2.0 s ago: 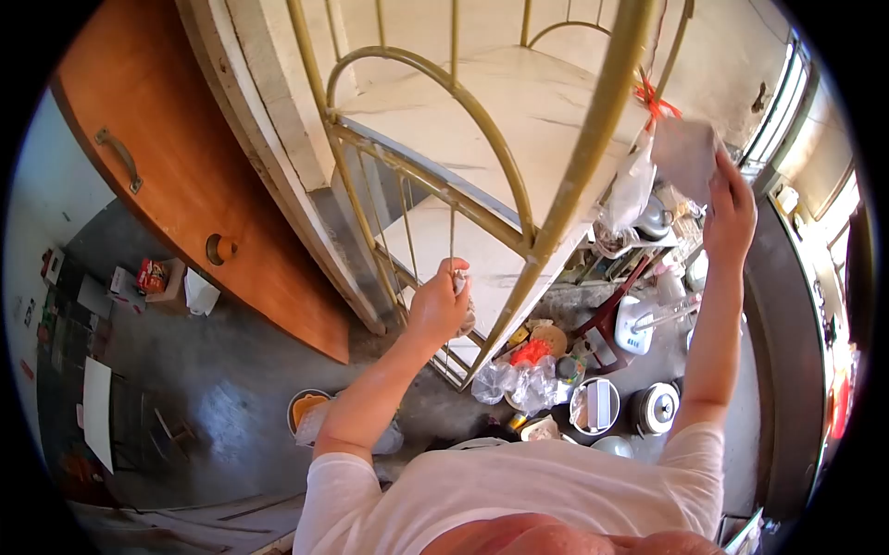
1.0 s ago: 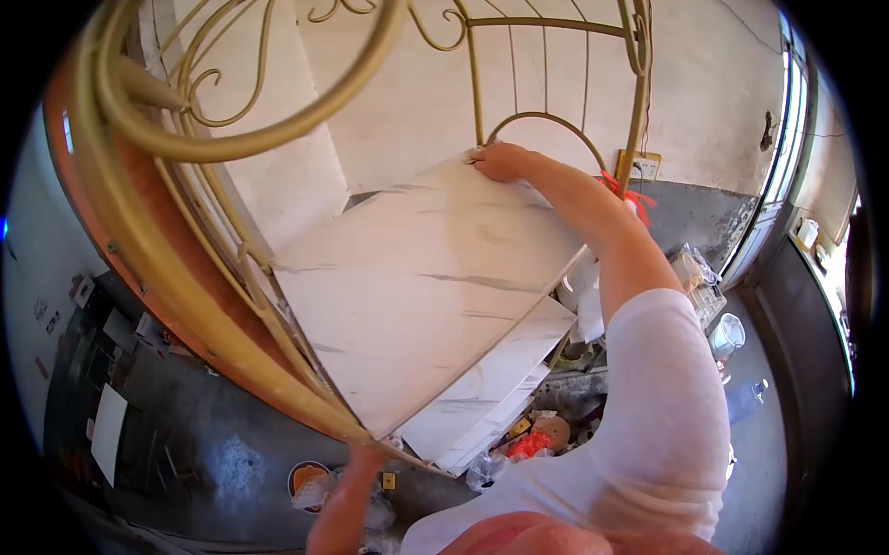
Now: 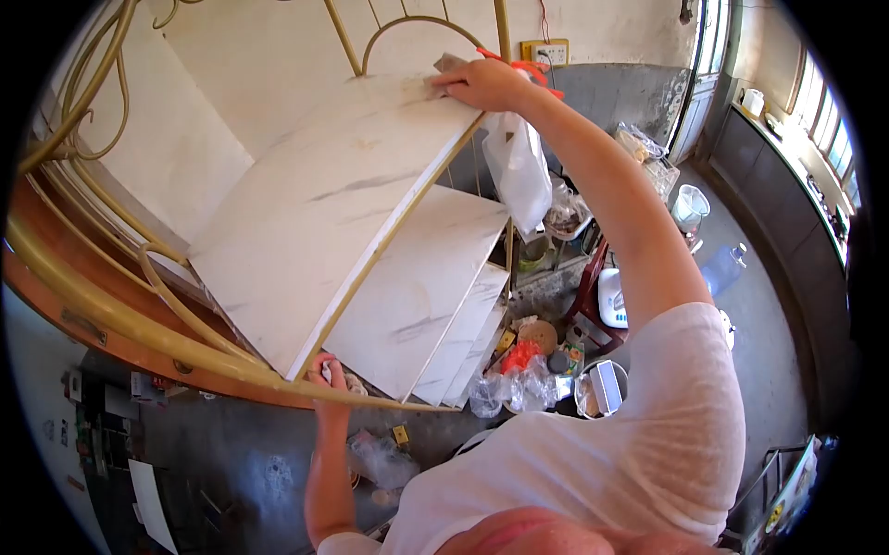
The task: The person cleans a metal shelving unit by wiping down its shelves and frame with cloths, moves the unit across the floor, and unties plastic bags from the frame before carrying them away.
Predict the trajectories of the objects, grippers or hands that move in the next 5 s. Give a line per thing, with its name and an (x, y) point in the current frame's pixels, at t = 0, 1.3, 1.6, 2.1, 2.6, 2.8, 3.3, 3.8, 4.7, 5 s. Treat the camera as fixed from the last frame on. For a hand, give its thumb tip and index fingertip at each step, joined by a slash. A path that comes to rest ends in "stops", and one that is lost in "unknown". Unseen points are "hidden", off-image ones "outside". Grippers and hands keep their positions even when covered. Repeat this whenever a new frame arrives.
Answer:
grey-beige wiping cloth: (447, 74) (423, 273) (454, 215) (416, 262) (373, 317) (356, 340) (386, 317) (382, 335) (340, 345) (303, 319)
crumpled white cloth: (347, 382) (341, 386) (342, 390) (354, 394) (357, 393) (355, 388) (356, 388) (358, 381) (382, 402) (379, 399)
left hand: (332, 363)/(330, 358) (324, 365)/(322, 360) (328, 370)/(325, 364) (340, 376)/(338, 372) (341, 373)/(337, 369) (343, 370)/(340, 365) (346, 370)/(342, 366) (352, 369)/(346, 363) (374, 386)/(372, 377) (375, 385)/(370, 376)
right hand: (455, 90)/(435, 86) (443, 309)/(427, 296) (455, 234)/(443, 222) (392, 207)/(385, 201) (335, 312)/(315, 302) (375, 372)/(356, 368) (402, 350)/(379, 341) (403, 366)/(374, 355) (365, 359)/(338, 356) (314, 336)/(300, 335)

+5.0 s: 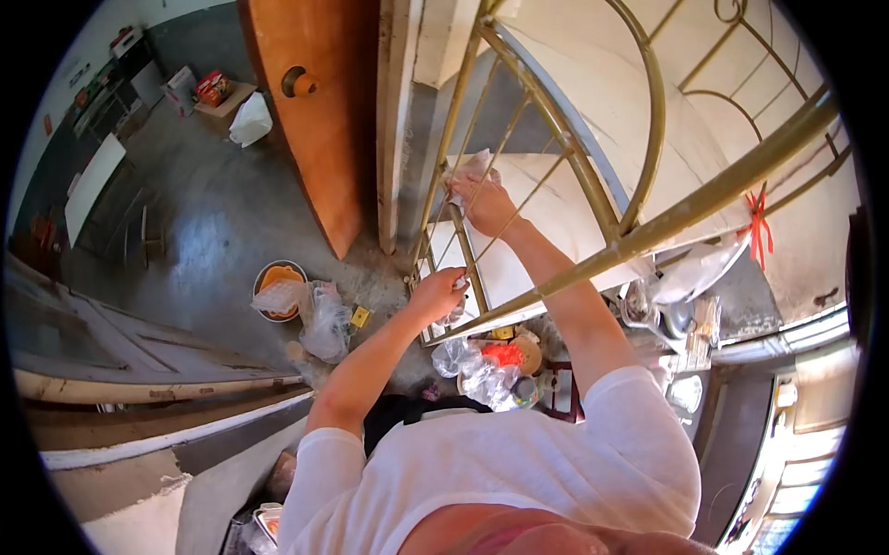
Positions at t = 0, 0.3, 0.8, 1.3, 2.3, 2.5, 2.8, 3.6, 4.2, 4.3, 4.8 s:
grey-beige wiping cloth: (469, 176) (485, 218) (609, 280) (723, 141) hidden hidden hidden hidden hidden hidden hidden
crumpled white cloth: (456, 300) (460, 298) (448, 297) (480, 282) (486, 278) stops
left hand: (469, 286)/(466, 274) (471, 287)/(468, 280) (471, 283)/(464, 275) (503, 262)/(503, 252) (501, 259)/(493, 251) stops
right hand: (463, 198)/(449, 183) (488, 249)/(469, 233) (622, 295)/(629, 264) (677, 246)/(662, 191) unknown

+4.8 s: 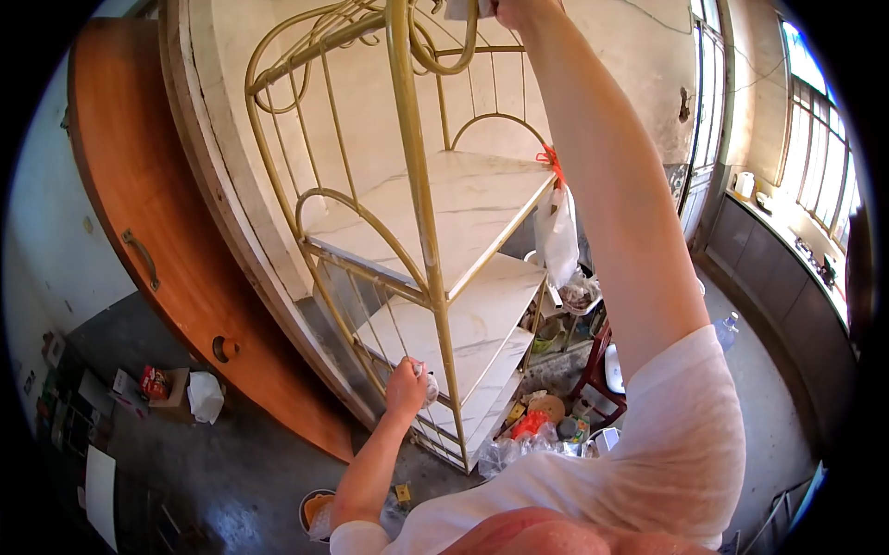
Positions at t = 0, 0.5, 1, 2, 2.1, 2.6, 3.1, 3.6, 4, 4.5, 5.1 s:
grey-beige wiping cloth: (469, 8) (433, 111) (475, 53) hidden hidden hidden hidden (436, 268) (560, 329) (497, 326) (467, 330)
crumpled white cloth: (429, 384) (429, 385) (428, 385) (427, 359) (424, 361) (422, 397) (392, 388) (278, 396) (253, 402) (337, 380) (360, 359)
orange-brown wooden door: (176, 264) (176, 264) (176, 264) (176, 264) (176, 264) (176, 264) (176, 264) (215, 338) (205, 332) (221, 258) (221, 258)
left hand: (423, 365)/(415, 366) (424, 366)/(416, 365) (424, 366)/(416, 365) (427, 371)/(426, 364) (425, 372)/(425, 364) (420, 402)/(417, 388) (390, 392)/(386, 375) (269, 381)/(258, 373) (246, 385)/(240, 380) (341, 366)/(342, 349) (364, 343)/(367, 331)
right hand: outside (452, 67)/(438, 72) (475, 30)/(487, 32) (463, 34)/(481, 27) (455, 28)/(474, 23) (426, 34)/(445, 35) (390, 152)/(398, 135) (425, 251)/(434, 227) (558, 340)/(572, 316) (492, 331)/(520, 316) (464, 334)/(485, 326)

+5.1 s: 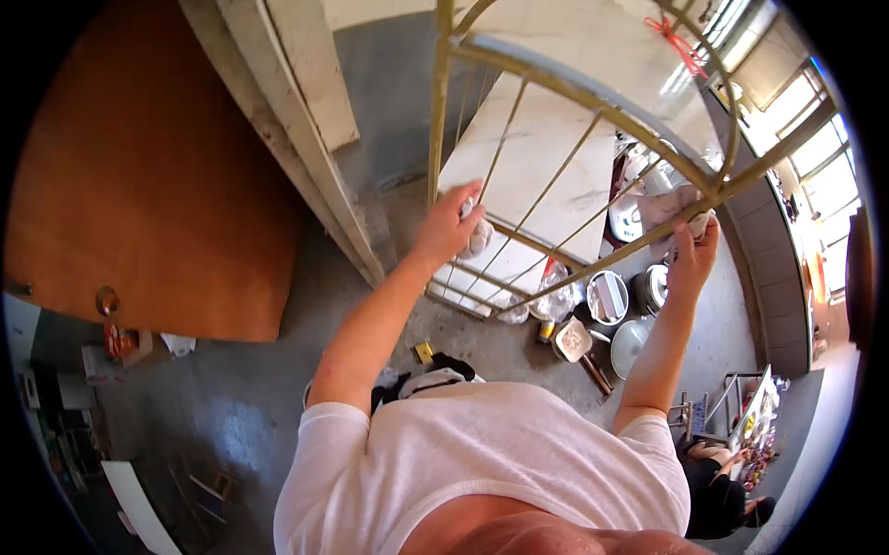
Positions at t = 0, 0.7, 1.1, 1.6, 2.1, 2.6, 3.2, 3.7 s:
grey-beige wiping cloth: (672, 212) (674, 222) (679, 224) (739, 147) (543, 23) outside hidden hidden
crumpled white cloth: (476, 232) (488, 222) (482, 217) (479, 216) (478, 216) (443, 165) stops
left hand: (481, 207)/(478, 187) (485, 200)/(492, 192) (481, 195)/(491, 186) (484, 195)/(501, 183) (481, 193)/(499, 182) (460, 135)/(460, 133) (471, 140)/(467, 134) (469, 144)/(469, 137)
right hand: (679, 220)/(691, 213) (683, 229)/(695, 226) (692, 222)/(704, 222) (706, 164)/(731, 151) (521, 66)/(512, 37) (456, 5)/outside unknown

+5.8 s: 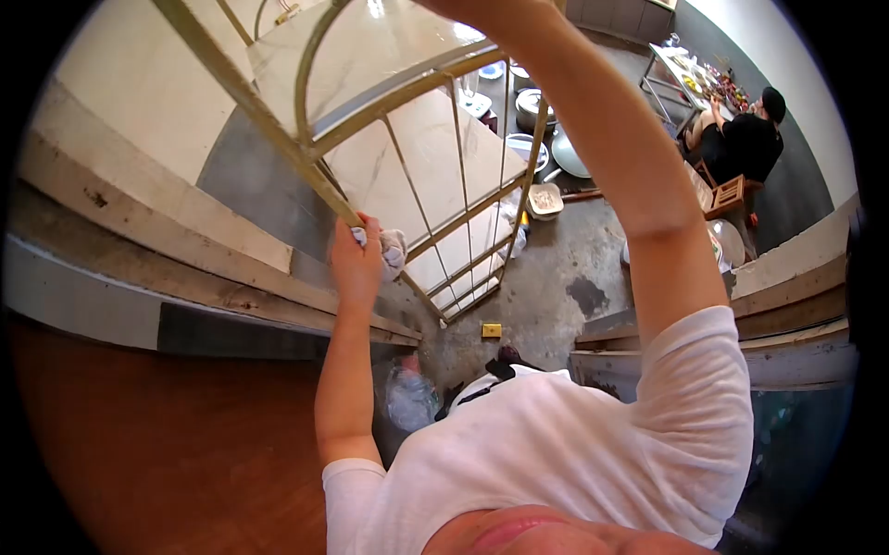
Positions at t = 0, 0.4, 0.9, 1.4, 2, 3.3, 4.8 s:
grey-beige wiping cloth: hidden outside (367, 100) (516, 38) (494, 9) outside hidden
right hand: outside (445, 8)/outside (358, 134)/(324, 121) (533, 56)/(520, 32) outside outside outside

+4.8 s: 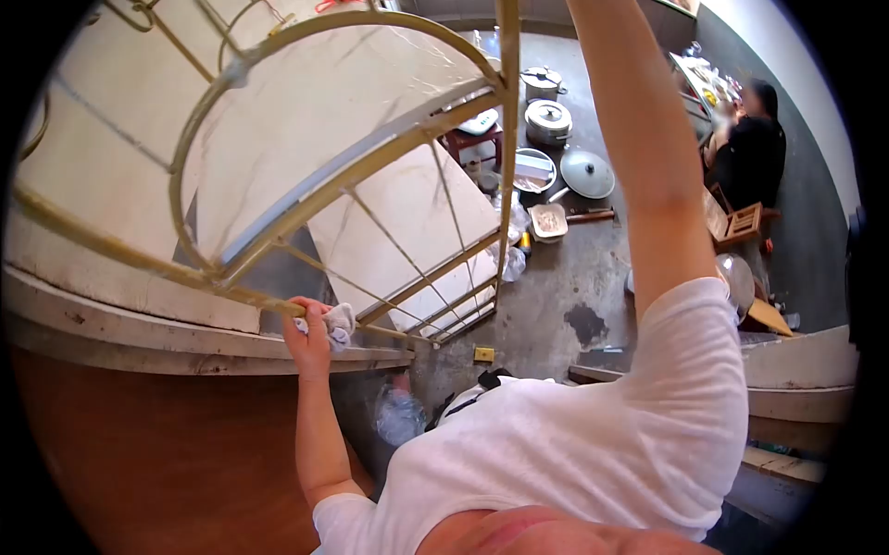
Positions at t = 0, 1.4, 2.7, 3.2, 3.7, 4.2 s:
grey-beige wiping cloth: hidden (411, 205) (413, 283) (296, 250) (385, 314) (253, 293)
crumpled white cloth: (336, 326) (338, 326) (337, 326) (335, 329) (356, 347) (362, 348)
left hand: (310, 305)/(310, 305) (317, 299)/(314, 296) (318, 301)/(313, 297) (318, 302)/(313, 297) (348, 324)/(340, 312) (358, 336)/(346, 312)
right hand: outside (435, 213)/(440, 199) (418, 289)/(421, 278) (296, 259)/(294, 242) (383, 314)/(383, 306) (247, 308)/(256, 287)

